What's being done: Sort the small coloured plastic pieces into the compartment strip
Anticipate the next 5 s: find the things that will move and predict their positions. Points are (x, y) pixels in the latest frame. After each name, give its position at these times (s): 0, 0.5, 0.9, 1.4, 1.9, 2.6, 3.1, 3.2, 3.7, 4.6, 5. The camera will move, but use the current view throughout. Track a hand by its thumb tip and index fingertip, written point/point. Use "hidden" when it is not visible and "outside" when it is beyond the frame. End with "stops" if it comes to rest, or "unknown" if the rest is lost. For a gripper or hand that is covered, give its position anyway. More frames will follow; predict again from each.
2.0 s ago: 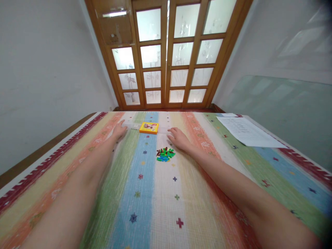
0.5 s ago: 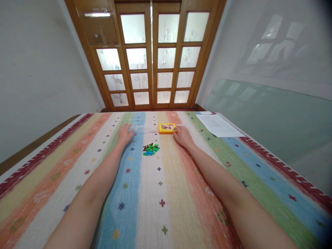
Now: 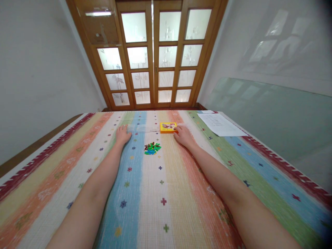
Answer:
clear plastic hinged box: hidden hidden (183, 127) (182, 127) (183, 126) (170, 128) (160, 135) (160, 135) (165, 136) (165, 133) (174, 127)
left hand: (130, 133)/(128, 126) (131, 133)/(130, 128) (136, 132)/(136, 128) (138, 133)/(140, 129) (144, 133)/(146, 131) (159, 138)/(156, 127) (161, 138)/(158, 129) (161, 138)/(158, 129) (163, 144)/(161, 128) (158, 139)/(152, 123) (158, 140)/(159, 129)
right hand: (175, 133)/(174, 130) (175, 133)/(174, 130) (184, 131)/(184, 125) (186, 132)/(184, 127) (188, 127)/(188, 126) (175, 127)/(174, 125) (166, 136)/(161, 131) (166, 138)/(160, 133) (170, 133)/(167, 132) (165, 138)/(161, 134) (178, 129)/(176, 129)

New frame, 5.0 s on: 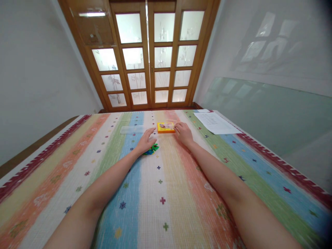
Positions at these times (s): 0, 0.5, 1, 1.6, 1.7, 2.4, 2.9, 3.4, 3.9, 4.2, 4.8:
clear plastic hinged box: (171, 127) (182, 127) stops
left hand: (156, 140)/(156, 129) (155, 140)/(158, 134) (155, 141)/(157, 135) (158, 136)/(160, 133) (159, 136)/(161, 132) (159, 138)/(160, 130) (159, 141)/(161, 134) (160, 141)/(161, 133) (161, 141)/(162, 134) (161, 141)/(162, 134) (144, 130)/(147, 130)
right hand: (176, 129)/(174, 129) (190, 131)/(187, 131) (178, 130)/(177, 128) (174, 133)/(173, 130) (174, 132)/(173, 131) (175, 131)/(174, 127) (176, 128)/(177, 129) (178, 127)/(178, 130) (176, 120)/(175, 117) (170, 123)/(169, 119) (156, 131)/(154, 127)

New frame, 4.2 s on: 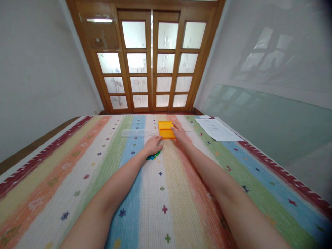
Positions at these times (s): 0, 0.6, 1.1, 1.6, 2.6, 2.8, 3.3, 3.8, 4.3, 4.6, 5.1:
left hand: (162, 146)/(163, 138) (145, 134)/(149, 134) (147, 135)/(149, 132) (152, 135)/(149, 127) (151, 141)/(153, 131) (150, 139)/(151, 129) (149, 136)/(146, 127) (143, 134)/(144, 130) (144, 138)/(144, 133) stops
right hand: (172, 127)/(171, 124) (157, 135)/(155, 131) (154, 135)/(154, 130) (153, 135)/(152, 131) (160, 128)/(159, 129) (160, 129)/(159, 126) (154, 136)/(152, 136) (157, 136)/(156, 136) (154, 138)/(153, 138) (154, 139)/(153, 138) (156, 137)/(155, 138)

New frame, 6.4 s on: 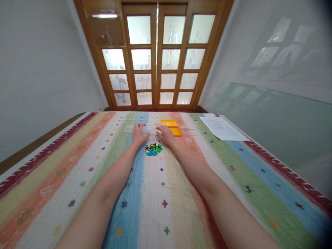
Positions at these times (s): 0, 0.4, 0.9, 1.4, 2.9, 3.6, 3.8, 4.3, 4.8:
clear plastic hinged box: (145, 129) (150, 129) (150, 130) (152, 132) (145, 130) (142, 127) stops
left hand: (148, 132)/(146, 126) (153, 131)/(150, 123) (153, 131)/(151, 123) (152, 131)/(152, 123) (140, 129)/(141, 125) (144, 134)/(144, 130) (145, 134)/(147, 132) (147, 133)/(148, 132) (145, 131)/(147, 130)

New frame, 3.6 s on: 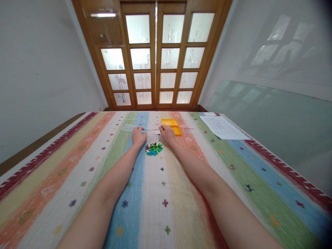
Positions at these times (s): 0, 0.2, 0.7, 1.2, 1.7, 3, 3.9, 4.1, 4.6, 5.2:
clear plastic hinged box: (128, 128) (128, 128) (128, 128) (128, 128) (129, 128) (155, 129) (152, 129) stops
left hand: (144, 133)/(144, 130) (145, 134)/(147, 132) (147, 132)/(148, 132) (145, 130)/(147, 130) (134, 132)/(129, 126) (150, 127)/(149, 122) (154, 132)/(152, 123) (154, 132)/(152, 123) (154, 131)/(150, 123) (153, 131)/(149, 126)
right hand: (161, 128)/(159, 130) (163, 129)/(162, 130) (161, 131)/(160, 131) (160, 132)/(159, 132) (160, 131)/(160, 132) (155, 133)/(154, 126) stops

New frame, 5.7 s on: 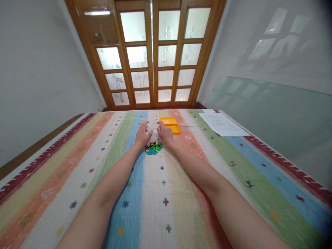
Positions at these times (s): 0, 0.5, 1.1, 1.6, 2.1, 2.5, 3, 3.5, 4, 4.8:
clear plastic hinged box: (153, 129) (153, 134) (149, 132) (137, 128) (128, 124) stops
left hand: (151, 131)/(150, 123) (149, 132)/(150, 126) (144, 130)/(146, 125) (132, 126)/(133, 122) (126, 125)/(123, 123) (132, 128)/(132, 127) (138, 132)/(138, 130) (138, 133)/(139, 131) stops
right hand: (159, 127)/(158, 123) (165, 124)/(163, 121) (163, 124)/(161, 125) (161, 125)/(159, 126) (160, 126)/(159, 127) (159, 127)/(158, 130) (159, 129)/(158, 132) stops

